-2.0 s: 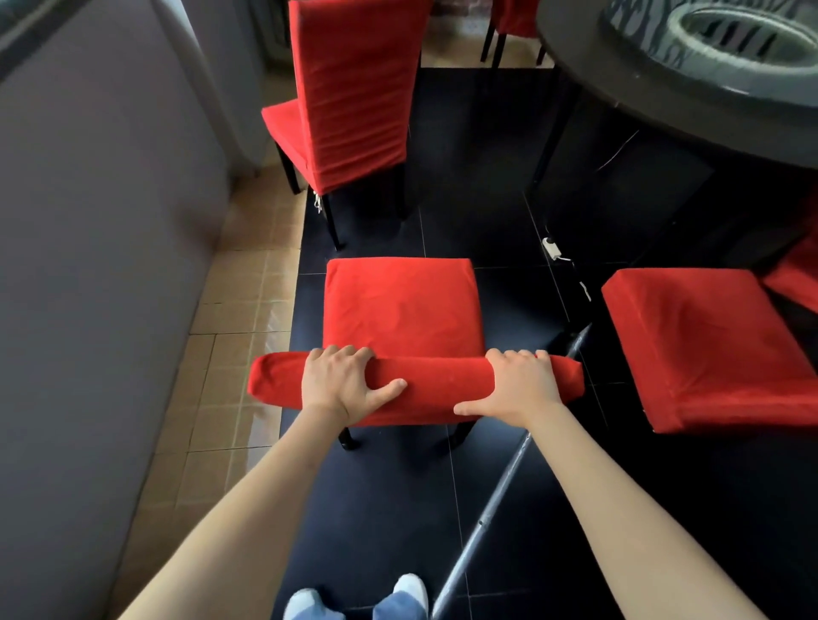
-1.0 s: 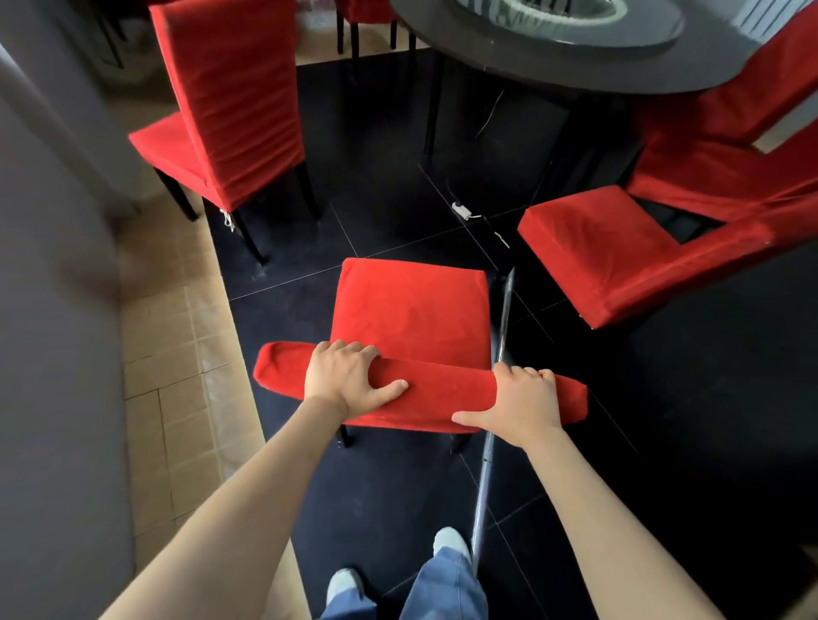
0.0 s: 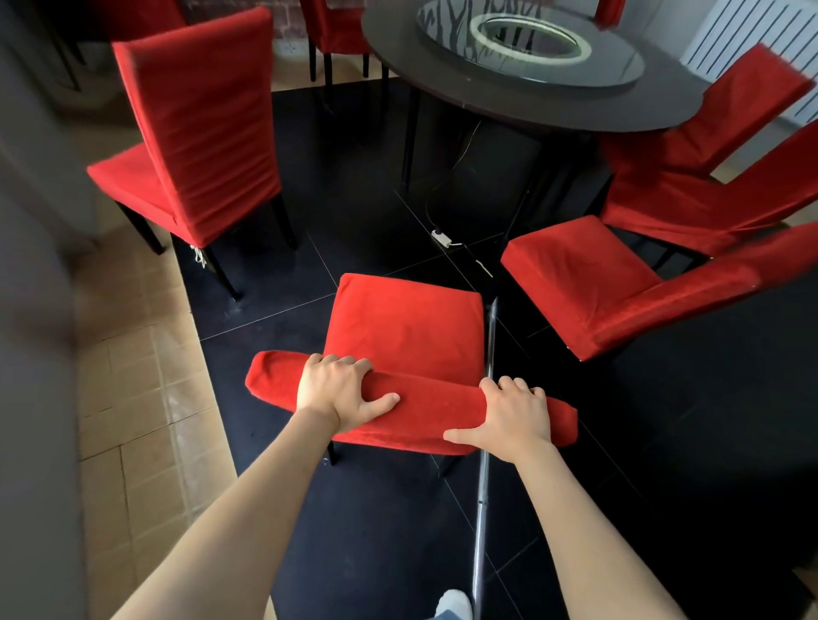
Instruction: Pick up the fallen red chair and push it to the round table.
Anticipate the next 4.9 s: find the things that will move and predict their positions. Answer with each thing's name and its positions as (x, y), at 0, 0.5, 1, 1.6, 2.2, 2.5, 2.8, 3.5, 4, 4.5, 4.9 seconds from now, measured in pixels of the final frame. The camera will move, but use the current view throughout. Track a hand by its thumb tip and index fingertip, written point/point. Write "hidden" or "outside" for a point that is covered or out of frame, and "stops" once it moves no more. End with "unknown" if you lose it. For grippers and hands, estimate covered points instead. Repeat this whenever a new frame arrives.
red covered chair: (409, 373) (408, 326) (414, 277) (422, 230) (410, 187) (403, 171) (403, 161) (405, 160) (412, 281) stops
left hand: (397, 391)/(369, 369) (396, 333)/(371, 324) (398, 280)/(377, 276) (403, 229)/(382, 229) (394, 181)/(379, 185) (388, 167)/(375, 171) (390, 158)/(377, 162) (386, 155)/(373, 158) (353, 130)/(337, 121) (251, 93)/(224, 86) (173, 36)/(139, 23)
right hand: (443, 430)/(484, 386) (436, 370)/(477, 340) (433, 314)/(472, 297) (436, 258)/(471, 251) (420, 212)/(456, 211) (412, 190)/(448, 195) (412, 178)/(448, 184) (410, 175)/(445, 181) (404, 161)/(427, 141) (322, 106)/(330, 72) (246, 56)/(253, 15)

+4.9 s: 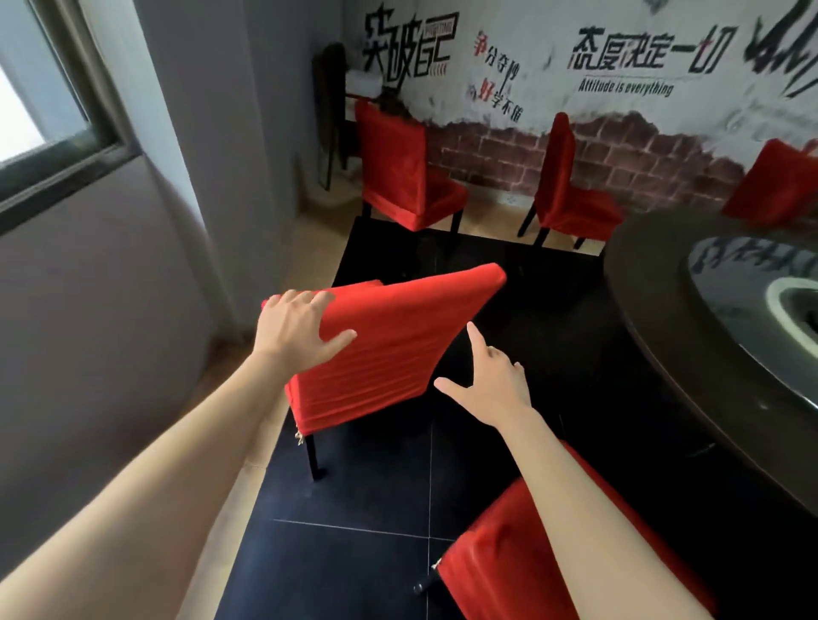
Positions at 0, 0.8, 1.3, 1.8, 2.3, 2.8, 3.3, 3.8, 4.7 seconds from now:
red covered chair: (377, 345) (374, 335) (373, 336) (383, 348) (386, 366) (381, 368) (354, 364) (345, 375) (329, 375)
left hand: (352, 330)/(325, 297) (385, 299)/(351, 281) (381, 297)/(345, 285) (373, 304)/(344, 291) (360, 320)/(341, 311) (340, 316)/(326, 309) (296, 305)/(294, 298) (270, 304)/(277, 303) (252, 288)/(265, 293)
right hand: (436, 376)/(475, 318) (423, 296)/(436, 252) (421, 295)/(439, 270) (419, 317)/(451, 303) (405, 340)/(452, 333) (384, 345)/(439, 340) (333, 336)/(397, 343) (294, 353)/(363, 372) (260, 338)/(329, 368)

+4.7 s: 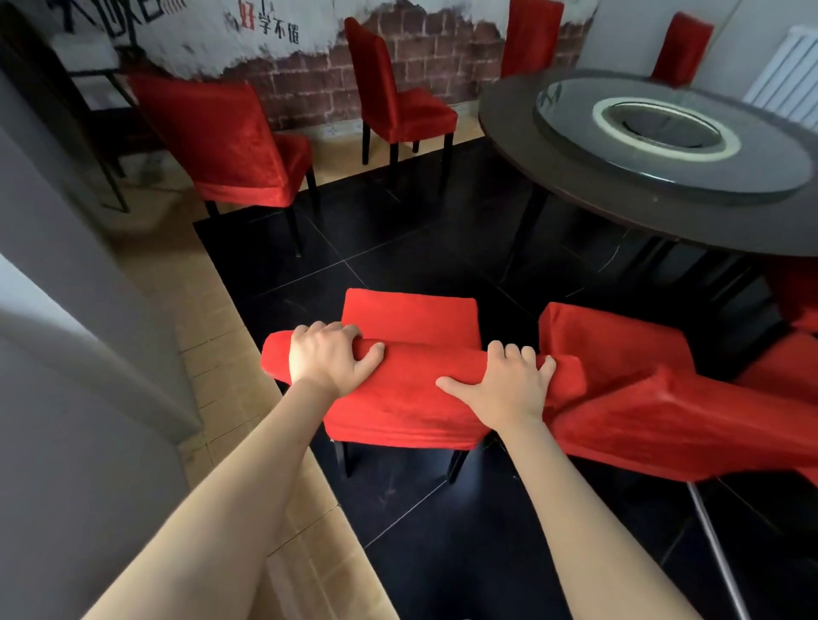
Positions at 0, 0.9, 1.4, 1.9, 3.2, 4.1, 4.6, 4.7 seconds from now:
red covered chair: (412, 377) (416, 343) (417, 305) (396, 291) (397, 295) (429, 266) (450, 246) (451, 245)
left hand: (379, 340)/(355, 340) (380, 283)/(361, 290) (385, 233)/(371, 239) (347, 207)/(341, 217) (335, 201)/(335, 207) (389, 166)/(387, 173) (418, 150)/(415, 156) (420, 149)/(416, 154)
right hand: (438, 376)/(492, 359) (429, 322)/(479, 311) (425, 262)/(468, 268) (380, 243)/(421, 257) (354, 240)/(400, 259) (401, 196)/(441, 220) (428, 169)/(462, 196) (429, 166)/(462, 193)

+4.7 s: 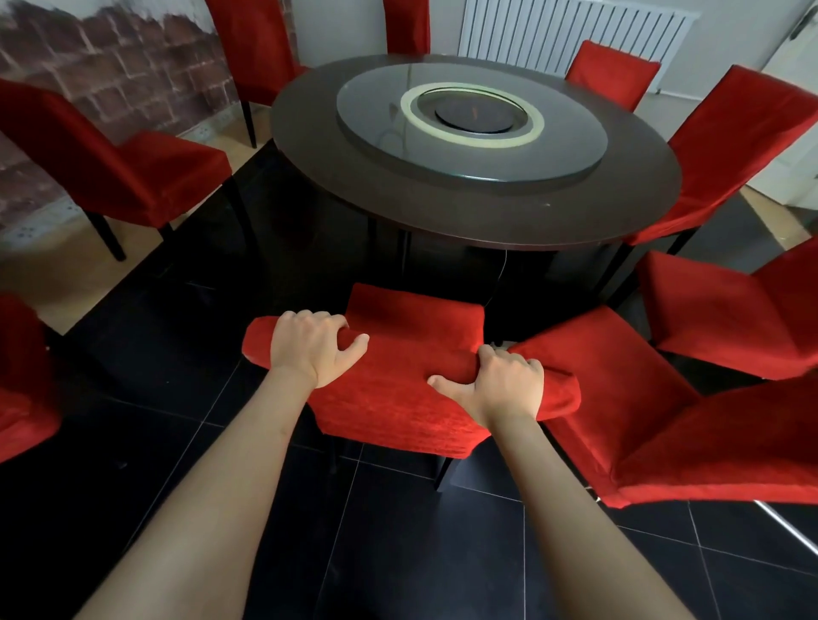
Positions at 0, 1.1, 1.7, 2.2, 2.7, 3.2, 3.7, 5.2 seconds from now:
red covered chair: (405, 375) outside stops
red covered chair: (26, 377) (26, 377) (26, 377) (26, 377) outside outside outside outside
left hand: (364, 332)/(341, 327) (191, 316)/(163, 288) outside outside outside outside outside outside
right hand: (430, 375)/(482, 373) (276, 342)/(308, 289) outside outside outside outside outside outside

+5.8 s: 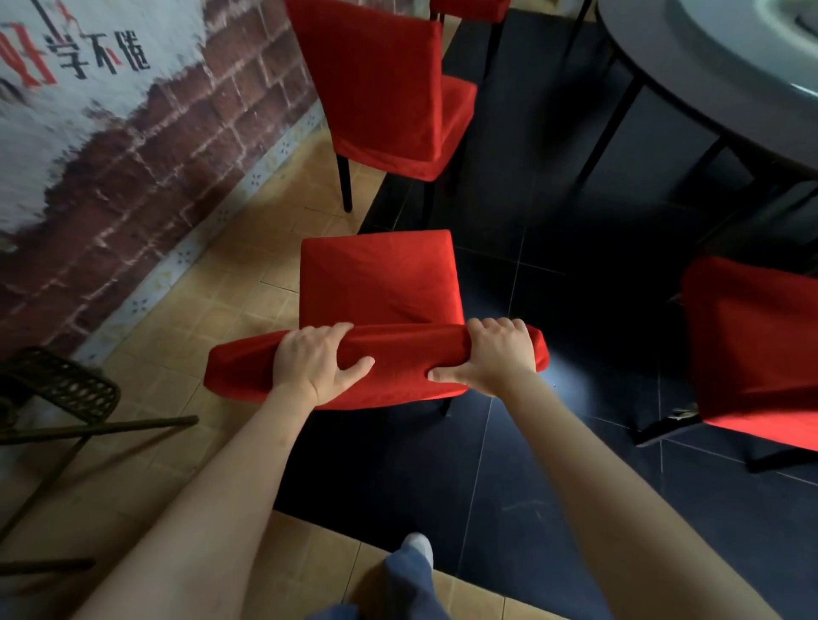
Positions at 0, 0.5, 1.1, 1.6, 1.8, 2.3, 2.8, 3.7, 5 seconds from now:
red covered chair: (381, 332) (384, 359) (365, 408) (343, 441) (336, 440) (349, 421) (397, 378) (517, 297) (590, 215)
left hand: (369, 355)/(345, 325) (359, 385)/(343, 350) (319, 432)/(324, 389) (281, 460)/(308, 406) (281, 460)/(309, 406) (298, 439)/(316, 402) (354, 382)/(368, 354) (504, 276)/(488, 264) (602, 177)/(577, 181)
right hand: (426, 374)/(472, 343) (411, 420)/(470, 397) (363, 493)/(436, 492) (310, 537)/(401, 536) (305, 535)/(393, 516) (321, 510)/(407, 489) (378, 448)/(454, 433) (524, 330)/(580, 321) (618, 224)/(663, 220)

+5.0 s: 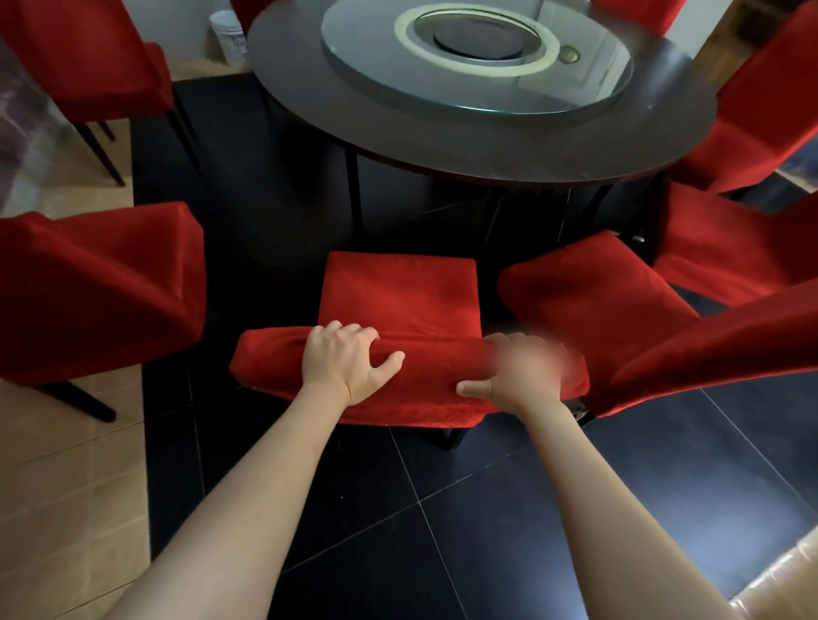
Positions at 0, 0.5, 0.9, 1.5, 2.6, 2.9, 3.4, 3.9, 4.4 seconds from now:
red covered chair: (406, 348) (410, 347) (221, 256) stops
red covered chair: (96, 291) (96, 291) (96, 291) (96, 291) (96, 291) (72, 287) (72, 288) (79, 306) (74, 332)
left hand: (400, 348)/(371, 338) (399, 349)/(370, 336) (349, 341)/(314, 312) outside outside outside outside outside outside
right hand: (451, 382)/(484, 336) (449, 382)/(485, 334) (430, 378)/(456, 323) (165, 328)/(191, 266) outside outside outside outside outside

